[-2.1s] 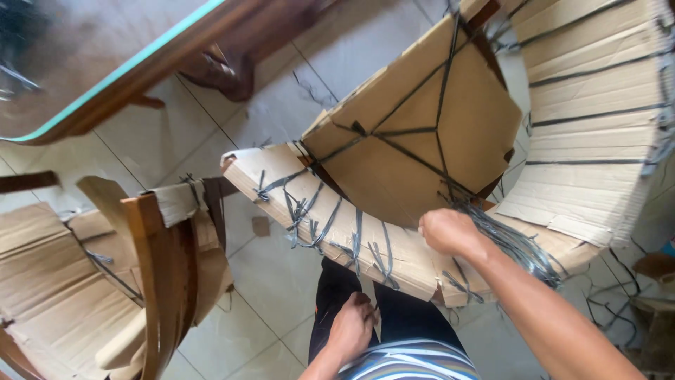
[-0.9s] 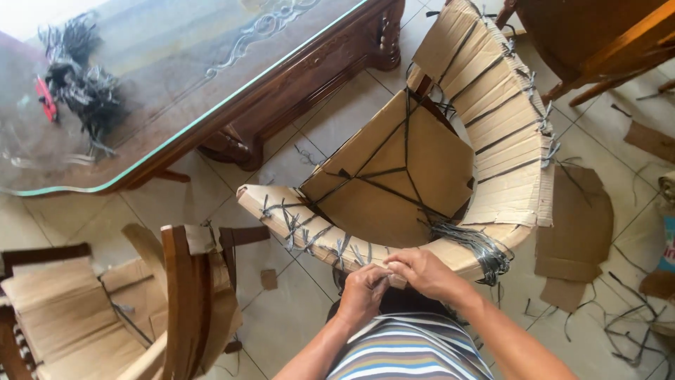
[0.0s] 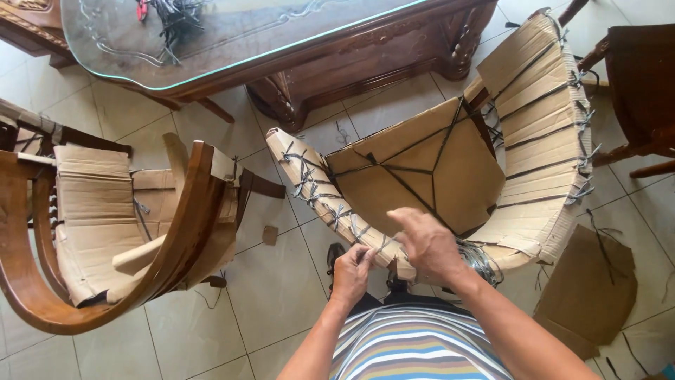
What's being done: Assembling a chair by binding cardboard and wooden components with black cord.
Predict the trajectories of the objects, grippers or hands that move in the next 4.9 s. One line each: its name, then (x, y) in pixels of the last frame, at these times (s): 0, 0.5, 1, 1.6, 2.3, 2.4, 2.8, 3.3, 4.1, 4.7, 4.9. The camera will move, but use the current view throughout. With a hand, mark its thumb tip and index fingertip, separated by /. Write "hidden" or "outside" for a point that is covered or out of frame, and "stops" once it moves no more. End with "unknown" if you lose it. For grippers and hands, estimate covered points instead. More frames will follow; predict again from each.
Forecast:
short black cord strip: (382, 247) (368, 244) (367, 241) (370, 247) (386, 240) (389, 238) (383, 236) (373, 240) (370, 239) (375, 242) (377, 243)
left hand: (376, 250)/(376, 254) (360, 239)/(367, 248) (355, 241)/(355, 240) (378, 256)/(375, 260) (372, 255)/(376, 264) (375, 244)/(381, 249) (385, 245)/(384, 242) (373, 239)/(373, 239) (372, 248)/(362, 232) (370, 244)/(373, 245) (377, 247)/(372, 245)
right hand: (396, 236)/(390, 213) (371, 253)/(373, 252) (376, 257)/(381, 263) (377, 252)/(376, 256) (410, 227)/(412, 233) (412, 225)/(415, 230) (390, 213)/(383, 224) (385, 242)/(379, 246) (378, 247)/(375, 245) (380, 241)/(380, 249) (380, 241)/(379, 247)

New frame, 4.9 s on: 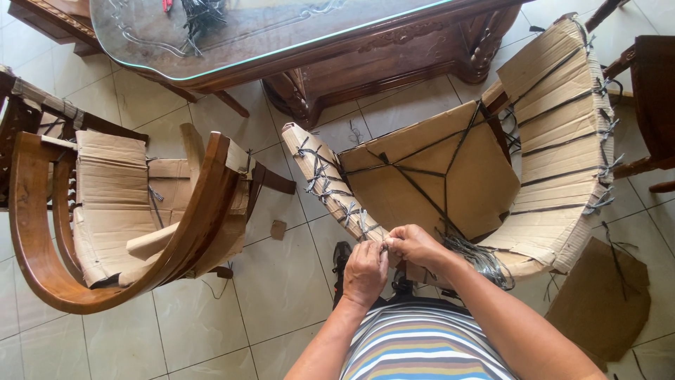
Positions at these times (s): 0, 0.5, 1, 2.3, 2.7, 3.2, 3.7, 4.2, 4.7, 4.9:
long black cord strip: hidden hidden hidden (526, 242) (549, 235) (540, 247) (565, 234) (594, 261) (560, 267) (554, 257)
left hand: (385, 249)/(381, 247) (381, 248)/(378, 254) (370, 272)/(362, 258) (400, 288)/(401, 284) (419, 281)/(421, 277) (416, 283)/(418, 279) (416, 283)/(418, 279) (478, 284)/(479, 264) (495, 279)/(493, 290) (464, 259)/(458, 274)
right hand: (388, 243)/(387, 249) (387, 245)/(386, 249) (415, 220)/(409, 218) (542, 248)/(542, 229) (572, 241)/(574, 225) (553, 267)/(555, 252) (588, 245)/(585, 244) (648, 228)/(641, 211) (641, 233)/(647, 217) (632, 251)/(638, 244)

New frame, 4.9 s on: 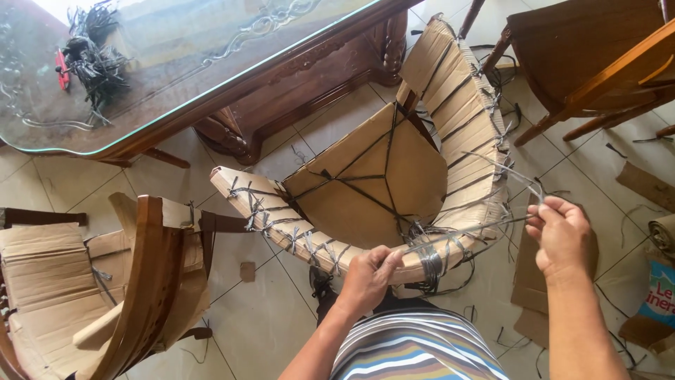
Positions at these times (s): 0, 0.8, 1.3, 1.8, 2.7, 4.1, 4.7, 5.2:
long black cord strip: (480, 230) (383, 224) (398, 223) (427, 238) (395, 252) (327, 234) (414, 238) (466, 296)
left hand: (400, 254)/(400, 270) (287, 241)/(295, 252) (229, 249)/(237, 257) (269, 251)/(277, 256) (222, 275)/(219, 284) (274, 248)/(281, 259) (308, 175)/(315, 176) (380, 224)/(380, 233)
right hand: (544, 207)/(548, 199) (473, 207)/(477, 225) (548, 186)/(546, 200) (605, 208)/(591, 226) (569, 180)/(563, 203) (371, 223)/(370, 230) (516, 300)/(507, 308) (551, 350)/(547, 359)

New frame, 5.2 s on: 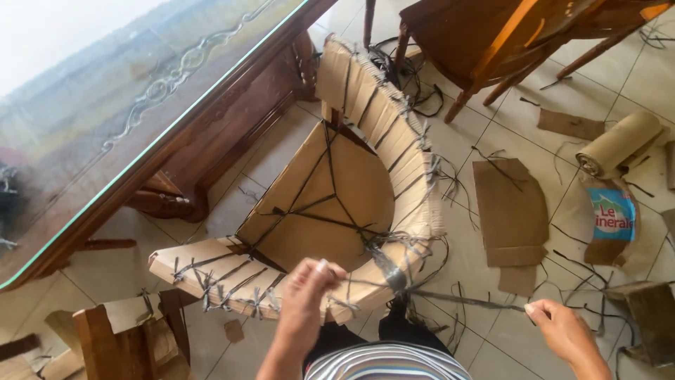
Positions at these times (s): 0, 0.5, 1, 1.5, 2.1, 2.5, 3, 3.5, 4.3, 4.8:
long black cord strip: (438, 297) (415, 300) (420, 277) (507, 199) (520, 177) (464, 150) (448, 175) (378, 185) (368, 195) (413, 153)
left hand: (327, 269)/(330, 279) (421, 308)/(420, 315) (395, 278)/(395, 286) (435, 256)/(437, 261) (425, 199)/(404, 196) (426, 206)/(419, 200) (367, 210)/(371, 217) (368, 194)/(370, 197) (330, 219)/(332, 217) (396, 161)/(400, 160)
right hand: (532, 310)/(531, 317) (426, 314)/(412, 300) (450, 284)/(443, 285) (551, 198)/(542, 202) (547, 179)/(540, 181) (485, 148)/(481, 152) (428, 159)/(428, 158) (421, 178)/(424, 180) (433, 164)/(440, 169) (431, 137)/(437, 143)

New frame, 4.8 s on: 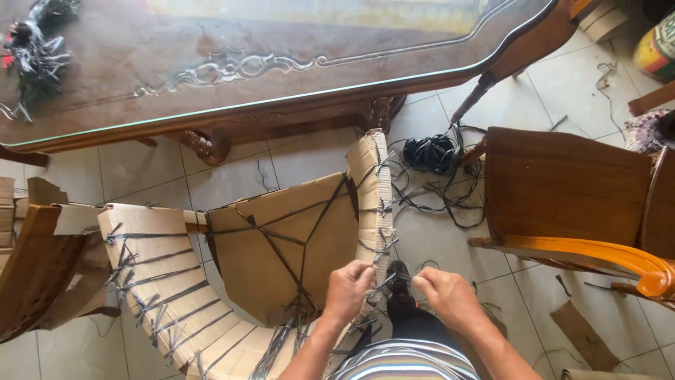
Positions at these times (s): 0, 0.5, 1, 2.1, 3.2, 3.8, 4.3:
long black cord strip: (392, 278) (383, 261) (386, 252) (379, 265) (398, 271) (391, 262) (389, 262)
left hand: (373, 270)/(378, 272) (389, 270)/(382, 285) (381, 262)/(381, 266) (371, 257)/(370, 262) (381, 271)/(385, 268) (394, 274)/(392, 275) (390, 264)/(385, 263)
right hand: (418, 280)/(420, 288) (391, 267)/(386, 253) (406, 259)/(401, 250) (385, 280)/(381, 278) (416, 271)/(421, 278) (401, 260)/(393, 258) (399, 270)/(396, 272)

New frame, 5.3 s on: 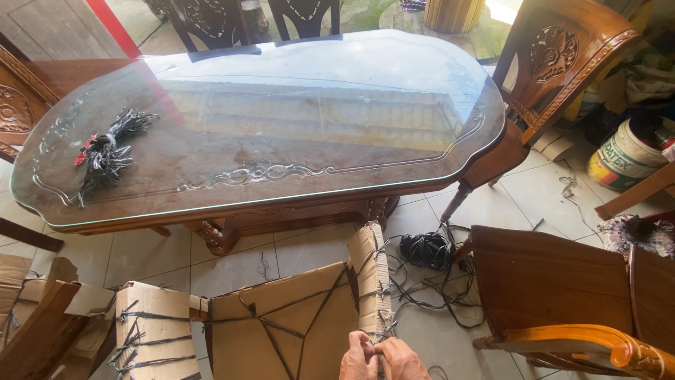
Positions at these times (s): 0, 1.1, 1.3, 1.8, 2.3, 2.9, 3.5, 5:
long black cord strip: (374, 346) (376, 357) (376, 356) (380, 350) (375, 352) (334, 368) stops
left hand: (375, 358)/(365, 339) (376, 359)/(371, 363) (376, 360)/(373, 361) (370, 361)/(363, 360) (359, 369)/(360, 375) outside outside outside
right hand: (378, 358)/(375, 352) (381, 357)/(379, 361) (380, 357)/(380, 363) (392, 349)/(396, 354) (410, 342)/(402, 340) (412, 373)/(406, 365) outside/(401, 377) (297, 341)/(306, 333)

